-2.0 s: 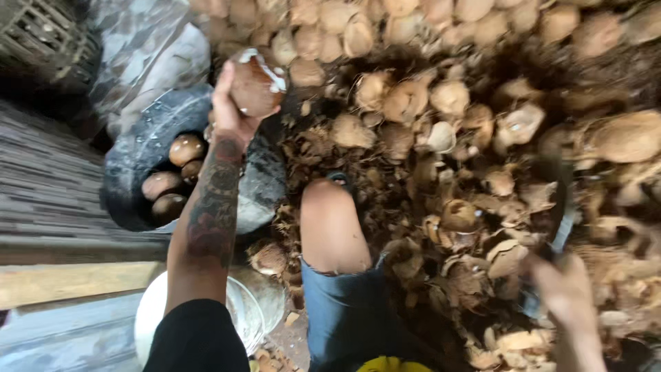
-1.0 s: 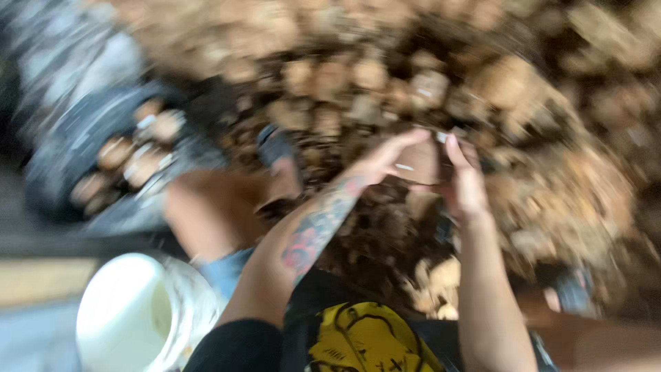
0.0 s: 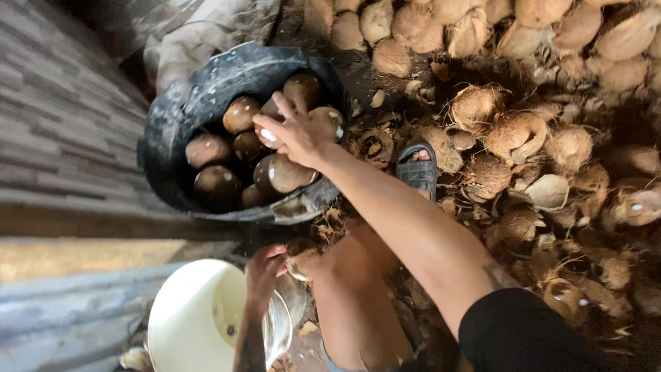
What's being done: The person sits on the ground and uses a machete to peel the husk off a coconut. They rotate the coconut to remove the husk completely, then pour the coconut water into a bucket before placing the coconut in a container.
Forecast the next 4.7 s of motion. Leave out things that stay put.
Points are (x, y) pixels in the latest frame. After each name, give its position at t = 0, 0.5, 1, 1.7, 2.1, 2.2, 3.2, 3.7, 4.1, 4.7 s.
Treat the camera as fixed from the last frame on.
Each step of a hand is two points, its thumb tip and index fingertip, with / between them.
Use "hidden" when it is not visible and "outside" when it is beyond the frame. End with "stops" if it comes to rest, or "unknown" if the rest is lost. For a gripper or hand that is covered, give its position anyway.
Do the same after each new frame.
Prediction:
peeled brown coconut: (275, 126) (265, 137) (254, 138) hidden hidden hidden hidden hidden hidden hidden
curved machete: hidden outside outside (660, 363) outside outside outside outside outside outside
peeled coconut piece: (301, 258) (243, 193) (210, 182) hidden hidden hidden hidden hidden hidden hidden
left hand: (285, 257)/(282, 249) (253, 189)/(245, 182) (233, 178)/(213, 191) (550, 136)/(562, 125) (580, 249)/(584, 239) (571, 252)/(570, 241) outside outside outside outside
right hand: (284, 155)/(254, 118) (267, 154)/(257, 146) (493, 234)/(495, 214) outside outside outside outside outside outside outside

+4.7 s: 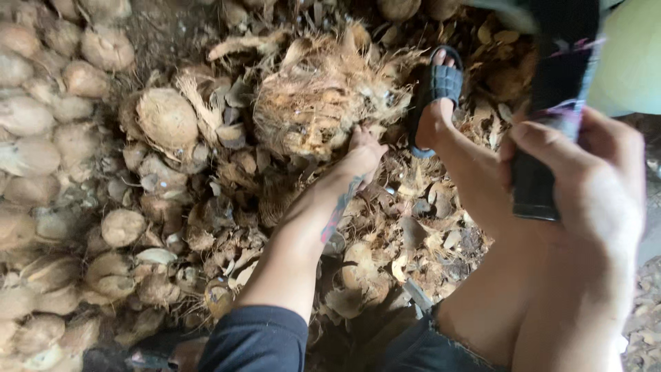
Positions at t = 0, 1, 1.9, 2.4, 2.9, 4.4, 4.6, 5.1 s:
curved machete: (561, 72) (258, 265) outside outside (251, 367) outside outside outside
coconut with fibrous husk: hidden (185, 348) (215, 347) (221, 333) (226, 326) (223, 315) (213, 320) (208, 356)
left hand: (364, 190)/(377, 153) (144, 363)/(175, 317) (178, 354)/(202, 324) (186, 362)/(216, 311) (197, 353)/(220, 312) (189, 339)/(210, 306) (183, 345)/(202, 310) (201, 371)/(168, 360)
right hand: (519, 128)/(517, 136) (317, 278)/(323, 261) outside outside (324, 369)/(320, 365) outside outside outside

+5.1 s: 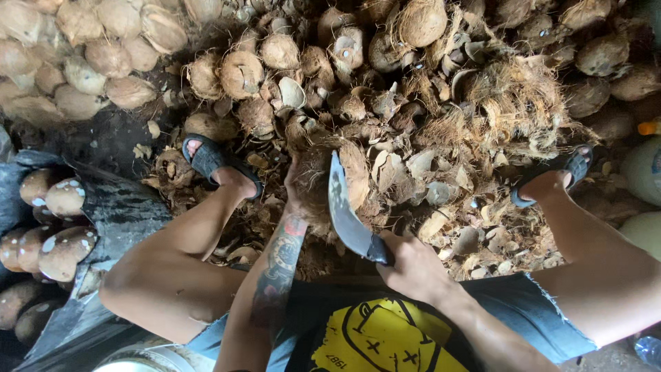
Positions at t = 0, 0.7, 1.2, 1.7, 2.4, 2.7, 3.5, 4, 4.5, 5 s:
curved machete: (349, 215) (374, 223) (381, 216) (384, 222) (363, 208) (355, 205) (351, 215) (394, 240) (513, 203) (343, 216)
coconut with fibrous husk: (325, 180) (320, 175) (319, 180) (318, 182) (327, 176) (320, 168) (322, 157) (328, 164) (333, 177) (313, 167)
left hand: (309, 186)/(299, 156) (291, 161)/(307, 164) (290, 175)/(313, 171) (290, 172)/(313, 166) (306, 164)/(321, 166) (287, 154)/(300, 149) (283, 160)/(317, 146) (312, 182)/(305, 132) (296, 168)/(315, 159) (283, 167)/(305, 162)
right hand: (387, 276)/(377, 268) (379, 280)/(387, 292) (381, 278)/(389, 292) (379, 265)/(384, 276) (372, 268)/(382, 276) (360, 269)/(359, 269) (382, 274)/(371, 255) (381, 300)/(391, 300) (420, 316)/(435, 317) (370, 274)/(374, 278)

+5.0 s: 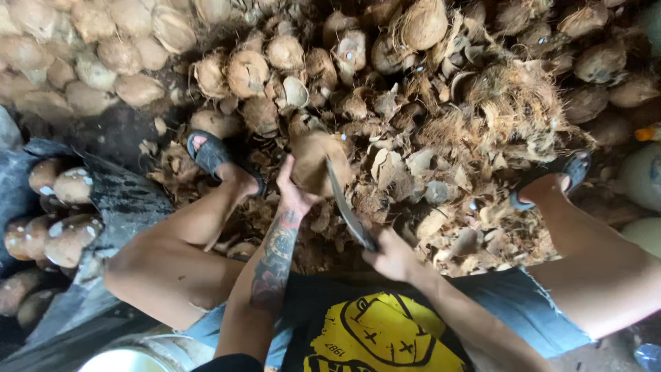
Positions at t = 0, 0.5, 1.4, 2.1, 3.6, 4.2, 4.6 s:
curved machete: (347, 210) (391, 218) (374, 233) (463, 341) (373, 211) (374, 211) (558, 315)
left hand: (289, 162)/(311, 158) (294, 159)/(316, 152) (295, 159)/(321, 151) (294, 160)/(314, 152) (287, 164)/(331, 156) (296, 162)/(327, 161) (291, 153)/(323, 154)
right hand: (371, 267)/(375, 270) (367, 262)/(369, 254) (382, 286)/(385, 287) (377, 275)/(381, 285) (382, 265)/(384, 272) (382, 260)/(385, 262) (407, 278)/(403, 291)

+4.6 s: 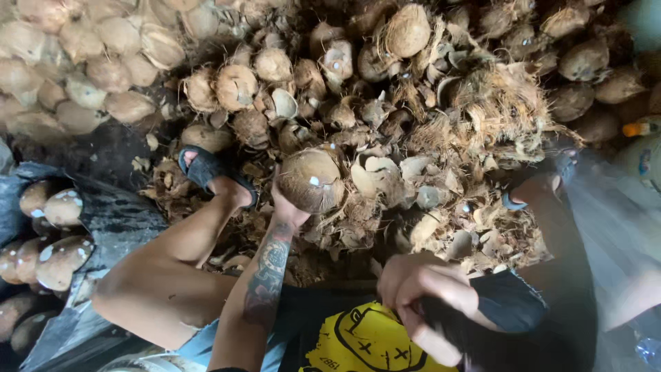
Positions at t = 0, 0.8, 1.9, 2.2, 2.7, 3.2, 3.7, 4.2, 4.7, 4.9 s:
curved machete: (537, 315) (351, 221) (483, 340) (367, 208) (365, 229) (358, 225) (387, 233) (466, 350) (530, 348) (354, 213)
left hand: (274, 164)/(307, 163) (269, 173)/(300, 167) (272, 170)/(297, 163) (268, 174)/(291, 167) (273, 167)/(297, 166) (266, 175)/(300, 172) (260, 175)/(301, 165) (278, 175)/(302, 164) (277, 172)/(294, 160) (279, 169)/(293, 156)
right hand: (391, 285)/(388, 298) (372, 254)/(373, 268) (383, 255)/(381, 262) (377, 273)/(378, 273) (364, 270)/(372, 288) (364, 277)/(375, 284) (367, 270)/(371, 273) (394, 268)/(388, 270) (395, 265)/(395, 271) (370, 261)/(373, 268)

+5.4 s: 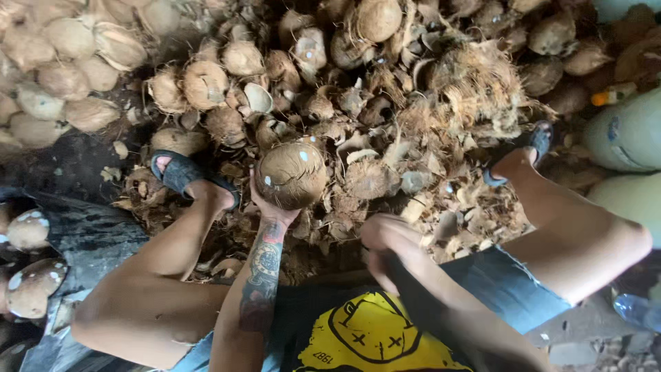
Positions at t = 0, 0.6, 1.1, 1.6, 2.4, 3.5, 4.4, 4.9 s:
curved machete: (434, 315) (387, 215) (474, 335) (502, 321) (346, 214) (381, 227) (381, 226) (350, 200)
coconut with fibrous husk: (291, 176) (293, 174) (296, 178) (297, 178) (298, 187) (306, 178) (294, 176) (298, 172)
left hand: (262, 166)/(266, 151) (261, 177)/(275, 164) (257, 170)/(278, 170) (259, 174)/(287, 161) (263, 178)/(276, 170) (280, 170)/(297, 170) (257, 175)/(280, 165) (262, 175)/(281, 165)
right hand: (371, 256)/(374, 256) (364, 257)/(367, 267) (363, 255)/(366, 259) (376, 253)/(378, 265) (358, 269)/(367, 276) (364, 263)/(366, 266) (374, 262)/(379, 262) (360, 263)/(365, 268)

